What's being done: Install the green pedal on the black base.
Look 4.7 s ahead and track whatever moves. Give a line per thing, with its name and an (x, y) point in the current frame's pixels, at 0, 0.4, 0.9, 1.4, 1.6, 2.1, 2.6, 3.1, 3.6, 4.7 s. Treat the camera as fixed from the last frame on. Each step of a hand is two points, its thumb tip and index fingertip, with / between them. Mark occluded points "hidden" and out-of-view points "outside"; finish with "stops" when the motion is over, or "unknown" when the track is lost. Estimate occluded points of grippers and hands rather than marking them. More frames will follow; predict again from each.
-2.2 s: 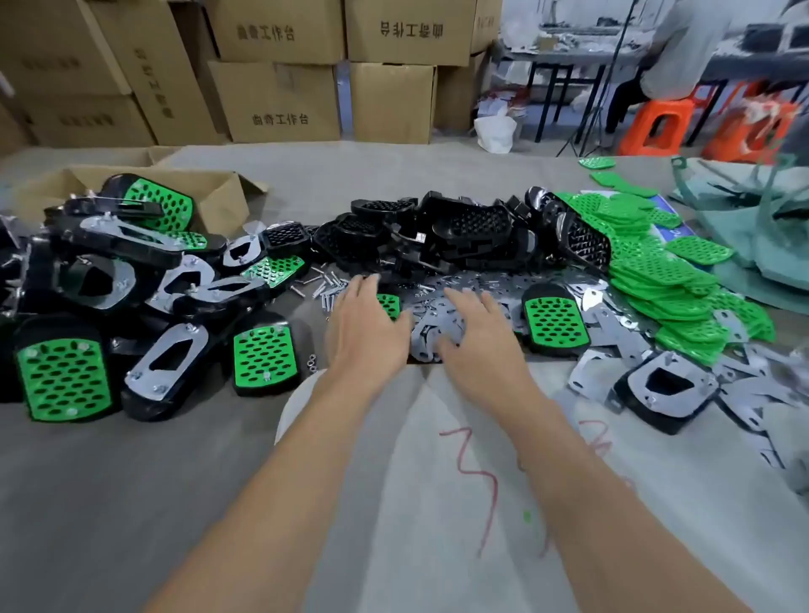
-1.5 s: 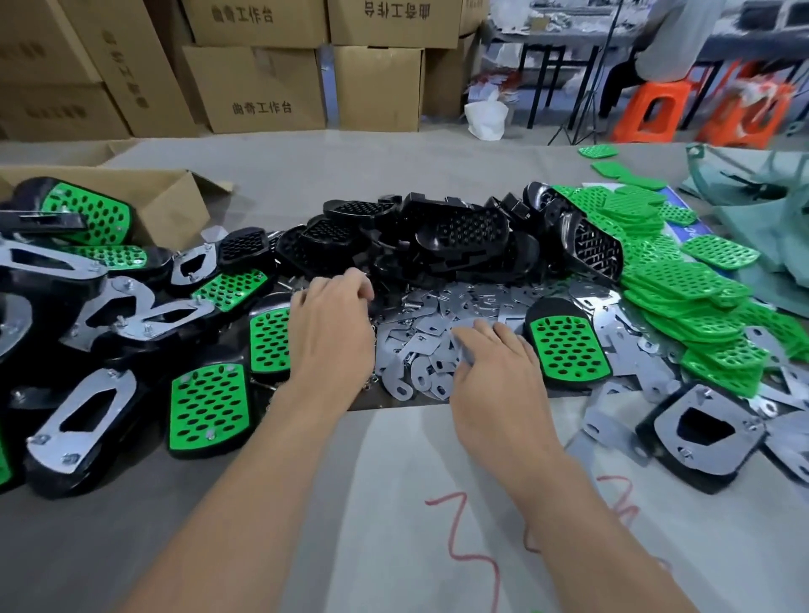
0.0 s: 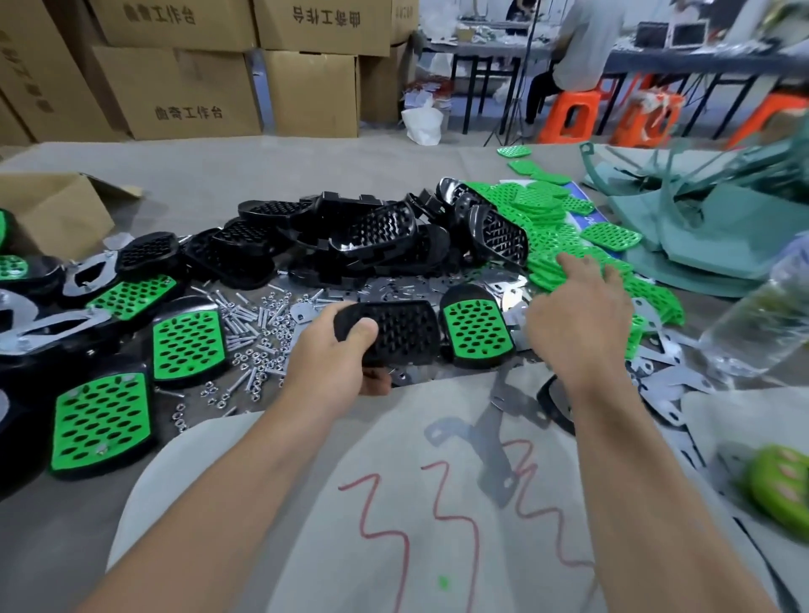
black perforated pedal base: (389, 332) (388, 338) (382, 340) (376, 338) (372, 344) (367, 335) (341, 328) (354, 324) (366, 319) (334, 310)
green perforated pedal plate: hidden hidden hidden hidden hidden (534, 283) (398, 327) (415, 308) (443, 286) (387, 323)
green perforated pedal plate: hidden hidden (520, 293) (516, 295) (514, 295) (491, 284) stops
left hand: (364, 323)/(373, 318) (367, 326)/(376, 319) (362, 328)/(373, 325) (360, 329)/(368, 323) (357, 331)/(364, 319) (352, 342)/(361, 319) (354, 365)/(356, 303) (346, 368)/(367, 311) (347, 367)/(363, 308) (356, 341)/(352, 310)
right hand: (550, 304)/(566, 255) (559, 319)/(544, 280) (564, 323)/(532, 289) (543, 324)/(527, 268) (540, 316)/(518, 282) (546, 305)/(530, 265) (388, 323)/(388, 309) (428, 293)/(433, 289) (458, 279)/(459, 281) (396, 315)/(400, 318)

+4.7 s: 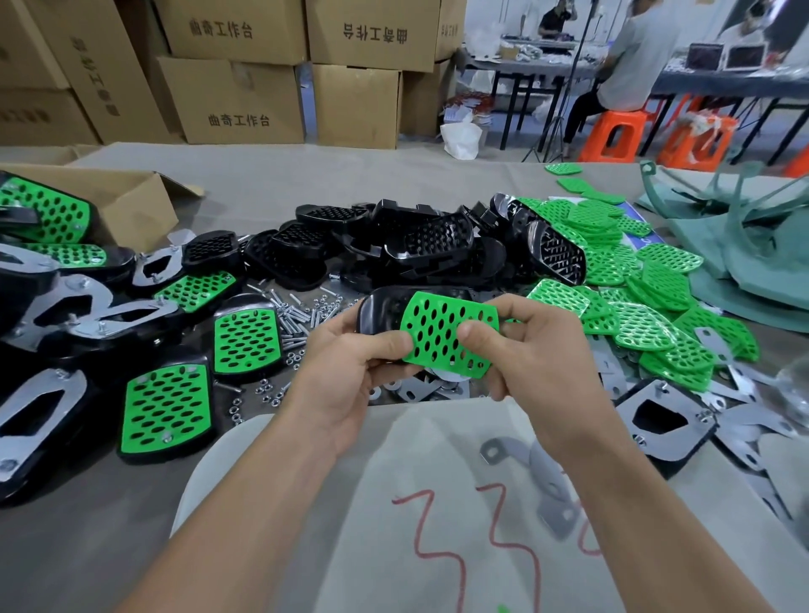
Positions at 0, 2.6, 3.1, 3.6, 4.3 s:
black perforated pedal base: (402, 316) (427, 375) (427, 375) (405, 359) (435, 330)
green perforated pedal plate: (449, 334) (483, 359) (489, 346) (442, 373) (466, 357)
right hand: (459, 325)/(464, 329) (482, 322)/(463, 303) (476, 309)/(493, 271) (419, 352)/(437, 260) (456, 322)/(464, 292)

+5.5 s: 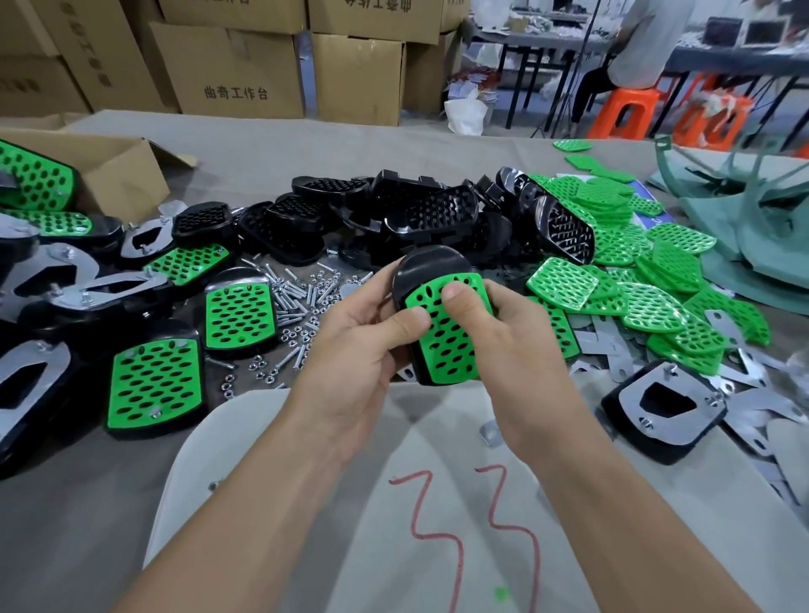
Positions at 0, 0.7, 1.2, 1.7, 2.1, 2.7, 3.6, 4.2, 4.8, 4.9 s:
black perforated pedal base: (437, 303) (430, 319) (424, 329) (423, 347) (432, 352) (402, 306) (393, 298) (411, 303) (416, 361) (422, 356)
green perforated pedal plate: (451, 329) (435, 345) (427, 355) (425, 371) (436, 376) (429, 309) (413, 301) (423, 305) (418, 352) (421, 350)
left hand: (431, 318)/(441, 263) (417, 314)/(436, 274) (417, 323)/(440, 282) (419, 327)/(431, 305) (419, 320)/(430, 322) (394, 311)/(395, 269) (364, 285)/(380, 262) (360, 284)/(391, 270) (416, 334)/(431, 285) (414, 335)/(426, 287)
right hand: (447, 287)/(429, 302) (440, 306)/(424, 313) (434, 316)/(421, 322) (425, 329)/(428, 348) (427, 332)/(433, 356) (463, 306)/(471, 307) (449, 319)/(459, 318) (453, 318)/(445, 297) (442, 318)/(442, 291) (440, 310)/(427, 308)

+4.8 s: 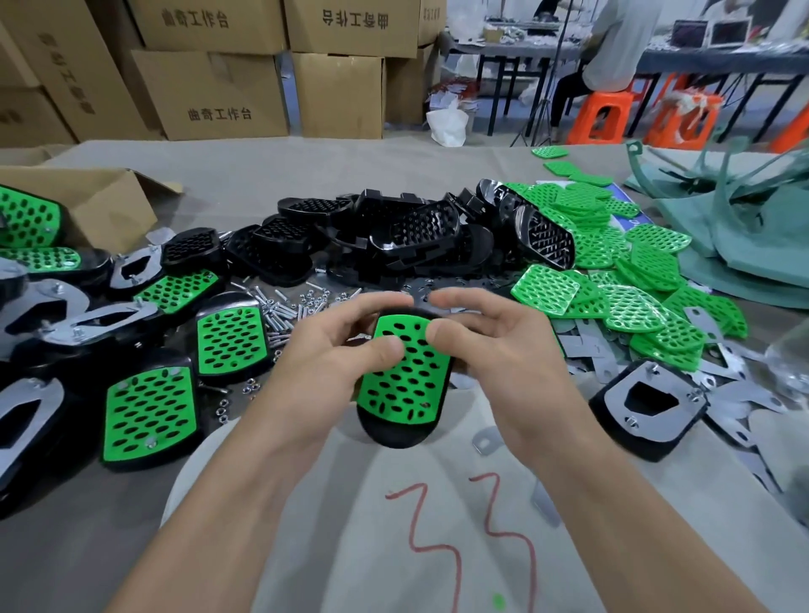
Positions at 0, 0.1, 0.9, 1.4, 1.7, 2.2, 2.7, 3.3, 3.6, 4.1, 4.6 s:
black perforated pedal base: (404, 377) (410, 371) (413, 380) (417, 374) (416, 386) (430, 380) (422, 377) (421, 375) (425, 367) (417, 371) (419, 379)
green perforated pedal plate: (406, 368) (408, 365) (422, 371) (418, 373) (417, 375) (430, 372) (423, 372) (423, 384) (427, 375) (418, 360) (421, 369)
left hand: (402, 350)/(414, 301) (401, 351)/(410, 303) (416, 334)/(418, 316) (407, 325)/(431, 304) (405, 320)/(417, 310) (412, 340)/(432, 310) (402, 342)/(416, 319) (404, 354)/(414, 314) (409, 340)/(416, 303) (400, 310)/(410, 292) (402, 319)/(412, 301)
right hand: (427, 333)/(426, 307) (425, 326)/(412, 324) (425, 315)/(415, 337) (420, 332)/(412, 320) (421, 326)/(408, 329) (430, 335)/(429, 336) (433, 343)/(415, 333) (439, 352)/(417, 324) (440, 359)/(422, 315) (431, 331)/(412, 319) (433, 335)/(417, 332)

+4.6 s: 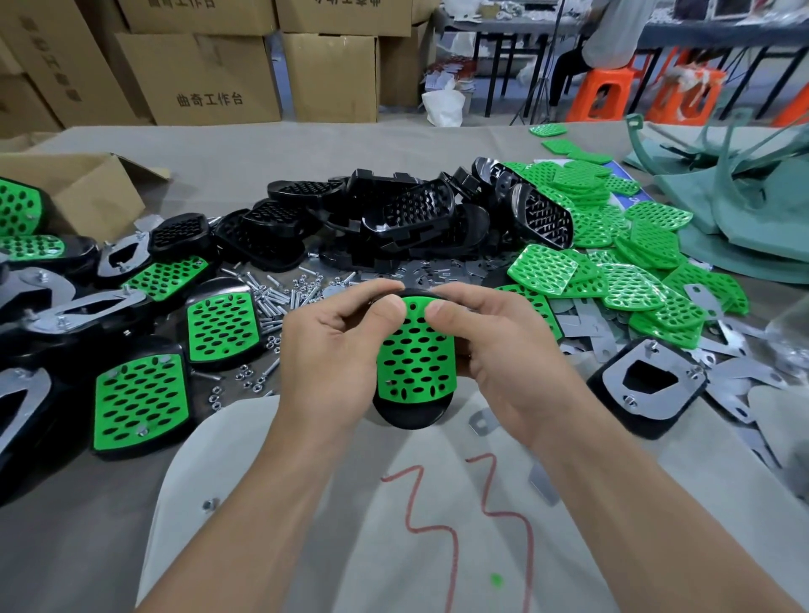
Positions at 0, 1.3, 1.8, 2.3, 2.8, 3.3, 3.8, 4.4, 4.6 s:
black perforated pedal base: (415, 360) (414, 349) (424, 356) (423, 358) (420, 346) (429, 340) (421, 321) (438, 343) (436, 340)
green perforated pedal plate: (416, 350) (414, 344) (423, 351) (422, 353) (421, 351) (429, 344) (493, 269) (442, 320) (444, 320)
left hand: (396, 299)/(406, 281) (384, 306)/(386, 285) (407, 320)/(410, 291) (402, 297)/(424, 314) (410, 302)/(426, 298) (395, 310)/(411, 304) (383, 302)/(400, 290) (407, 316)/(411, 285) (405, 326)/(413, 287)
right hand: (428, 315)/(412, 313) (419, 304)/(437, 319) (430, 312)/(411, 311) (425, 317)/(411, 317) (419, 309)/(417, 307) (425, 294)/(449, 284) (503, 253)/(501, 263) (450, 280)/(439, 307) (449, 280)/(446, 309)

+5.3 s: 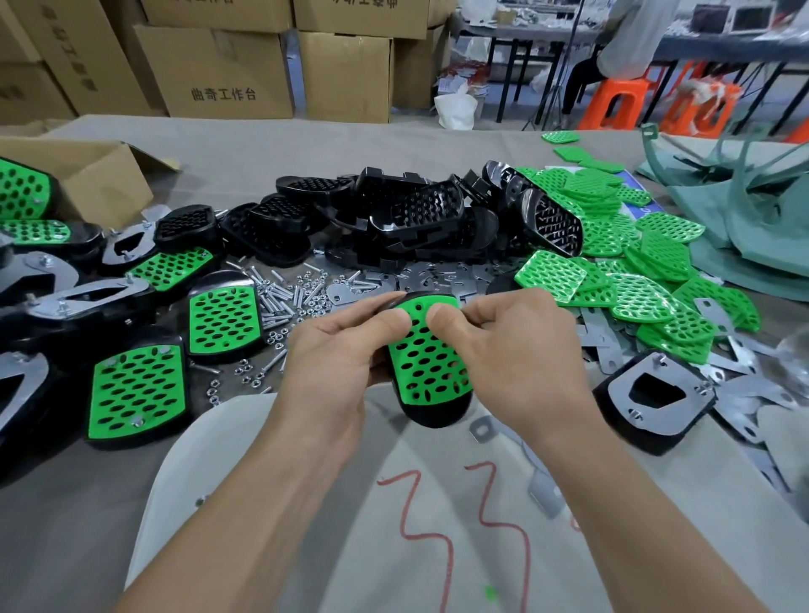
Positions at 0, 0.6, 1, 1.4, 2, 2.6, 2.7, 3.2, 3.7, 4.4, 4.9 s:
black perforated pedal base: (427, 360) (430, 368) (433, 381) (428, 374) (441, 402) (416, 370) (418, 371) (419, 393) (394, 351) (403, 362) (409, 365)
green perforated pedal plate: (429, 350) (430, 360) (432, 371) (425, 362) (433, 394) (406, 359) (411, 362) (411, 388) (388, 347) (395, 359) (400, 361)
left hand: (413, 322)/(414, 299) (414, 330)/(419, 301) (421, 331)/(427, 312) (413, 325)/(423, 315) (416, 343)/(398, 377) (389, 293)/(403, 328) (393, 295)/(406, 334) (394, 286)/(390, 354) (347, 264)/(345, 346) (355, 267)/(350, 353) (383, 298)/(383, 337)
right hand: (429, 304)/(459, 352) (425, 326)/(422, 334) (432, 338)/(429, 341) (421, 314)/(418, 339) (415, 336)/(406, 356) (407, 367)/(377, 338) (405, 376)/(376, 337) (406, 395)/(377, 356) (400, 345)/(388, 338) (408, 354)/(400, 339) (415, 360)/(393, 342)

